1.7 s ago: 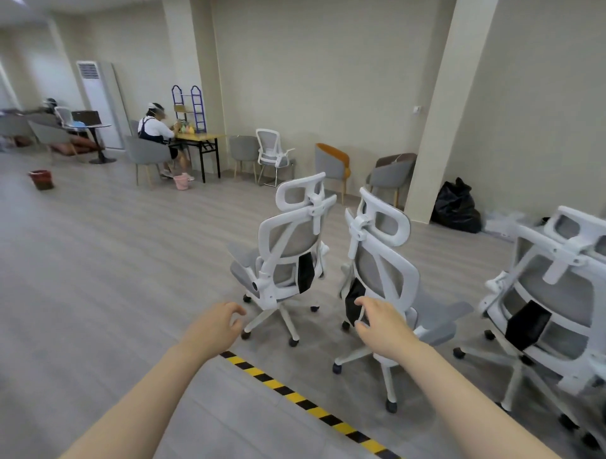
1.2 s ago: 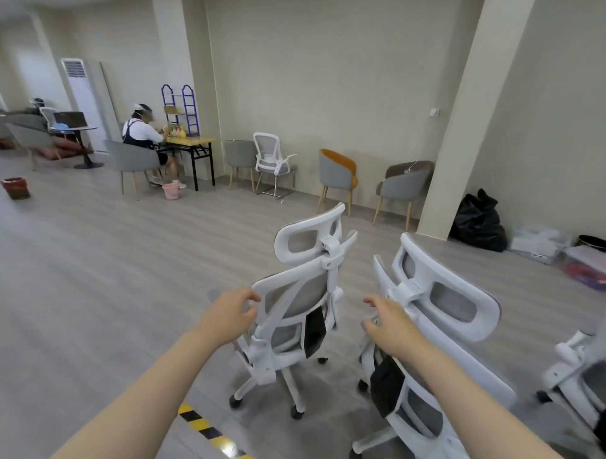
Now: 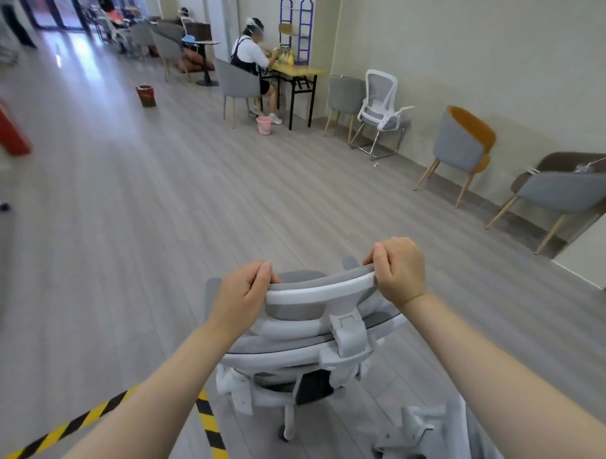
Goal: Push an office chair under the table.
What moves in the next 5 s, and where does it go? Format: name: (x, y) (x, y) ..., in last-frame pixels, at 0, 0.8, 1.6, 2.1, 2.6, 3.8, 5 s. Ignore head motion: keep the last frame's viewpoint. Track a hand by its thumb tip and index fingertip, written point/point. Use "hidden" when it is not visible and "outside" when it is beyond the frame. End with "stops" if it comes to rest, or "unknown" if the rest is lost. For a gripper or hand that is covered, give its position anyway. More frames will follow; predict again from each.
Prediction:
white and grey office chair: (303, 345) (132, 438) hidden hidden hidden hidden hidden
left hand: (266, 264)/(273, 289) outside unknown
right hand: (381, 245)/(369, 268) (37, 364)/(61, 390) unknown

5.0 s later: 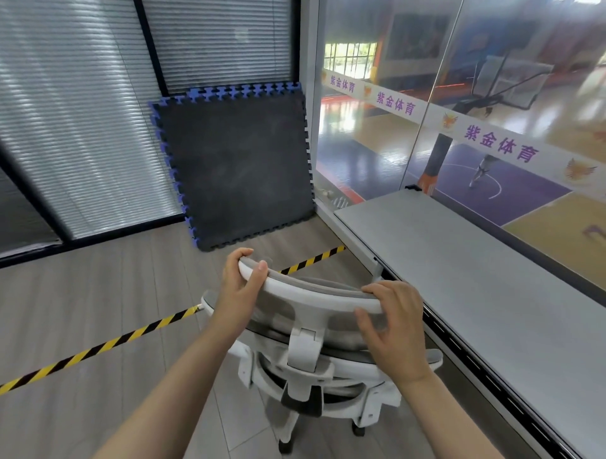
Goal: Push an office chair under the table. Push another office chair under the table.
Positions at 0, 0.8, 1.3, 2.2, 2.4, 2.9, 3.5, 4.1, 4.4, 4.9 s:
white and grey office chair: (312, 350) (295, 368) stops
left hand: (263, 261)/(257, 251) outside unknown
right hand: (358, 303)/(362, 292) (74, 369)/(79, 332) outside unknown

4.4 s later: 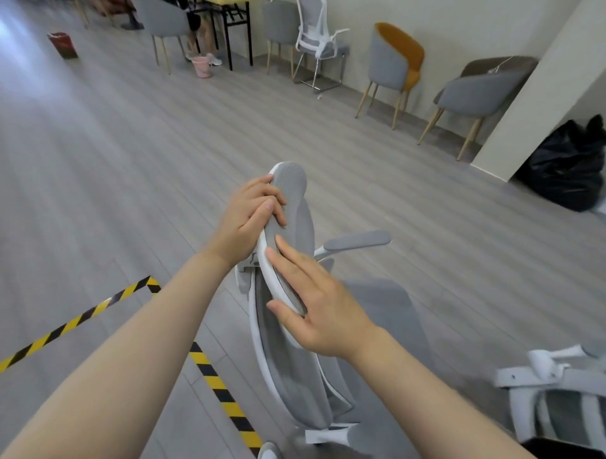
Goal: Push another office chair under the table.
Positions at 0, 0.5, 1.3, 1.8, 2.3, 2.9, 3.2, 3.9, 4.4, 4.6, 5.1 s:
white and grey office chair: (322, 360) (314, 380) (239, 422) outside outside hidden hidden hidden hidden hidden hidden
left hand: (269, 200)/(284, 223) (233, 239)/(254, 262) outside unknown
right hand: (272, 298)/(274, 246) (255, 364)/(246, 300) outside unknown

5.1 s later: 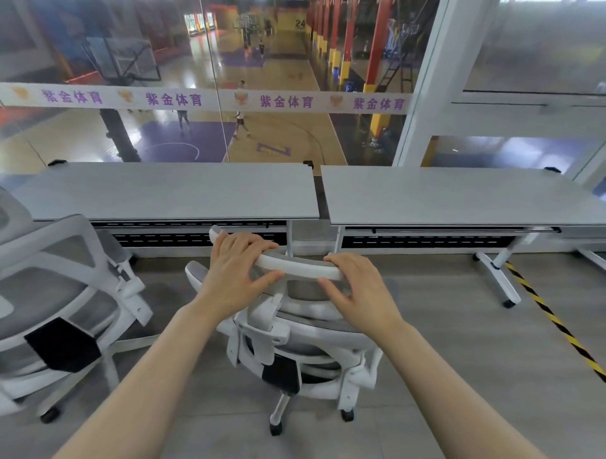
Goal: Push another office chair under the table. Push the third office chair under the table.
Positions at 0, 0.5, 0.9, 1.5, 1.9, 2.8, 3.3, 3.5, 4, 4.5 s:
left hand: (280, 269)/(276, 245) (346, 306)/(351, 274) outside unknown
right hand: (322, 277)/(325, 259) (413, 356)/(428, 312) outside unknown

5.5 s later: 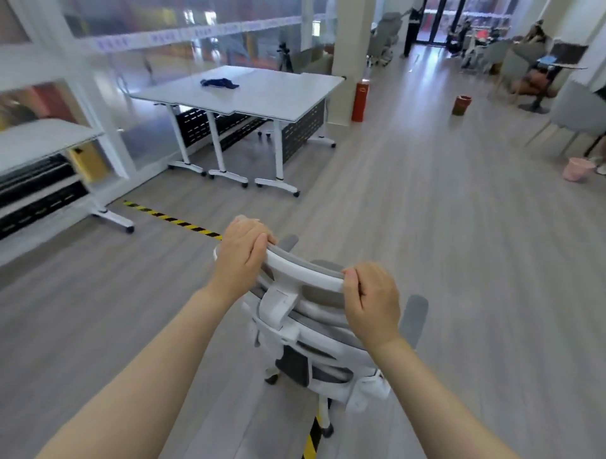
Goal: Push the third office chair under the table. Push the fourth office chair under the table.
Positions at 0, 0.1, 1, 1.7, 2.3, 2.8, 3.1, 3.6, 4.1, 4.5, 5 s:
white and grey office chair: (317, 336) (297, 317) (155, 238) (91, 209) (39, 199) (17, 200) (11, 195) (48, 240) stops
left hand: (256, 230)/(269, 245) (233, 217)/(245, 233) (56, 150)/(70, 164) outside outside outside outside (83, 121)/(92, 114) (187, 211)/(223, 211) outside unknown
right hand: (355, 267)/(355, 287) (323, 242)/(326, 259) (131, 150)/(136, 163) (48, 116)/(52, 129) outside outside outside (120, 133)/(138, 124) (206, 274)/(239, 275) outside unknown

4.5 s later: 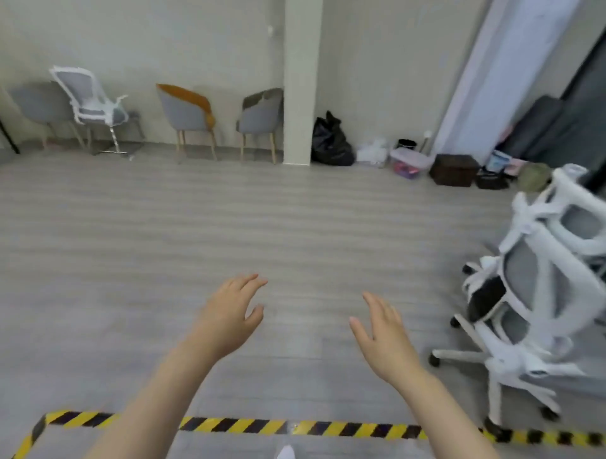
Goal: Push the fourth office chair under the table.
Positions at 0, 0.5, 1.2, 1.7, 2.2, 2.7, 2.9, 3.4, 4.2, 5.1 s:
white and grey office chair: (535, 298) (535, 298) (535, 277) (530, 274) (518, 274) (476, 273) (455, 275) (406, 274) (422, 293) outside
left hand: (263, 303)/(264, 281) (392, 227)/(398, 217) (498, 191)/(507, 183) (567, 165)/(580, 166) (557, 169)/(548, 178) (499, 167)/(494, 180) (475, 167)/(469, 180) (445, 163)/(435, 175) (525, 193)/(506, 203) outside
right hand: (354, 314)/(366, 290) (473, 269)/(493, 261) (590, 208)/(604, 200) (599, 188)/(588, 192) (582, 193)/(566, 202) (504, 193)/(494, 201) (472, 192)/(462, 200) (415, 183)/(406, 195) (471, 190)/(459, 204) outside

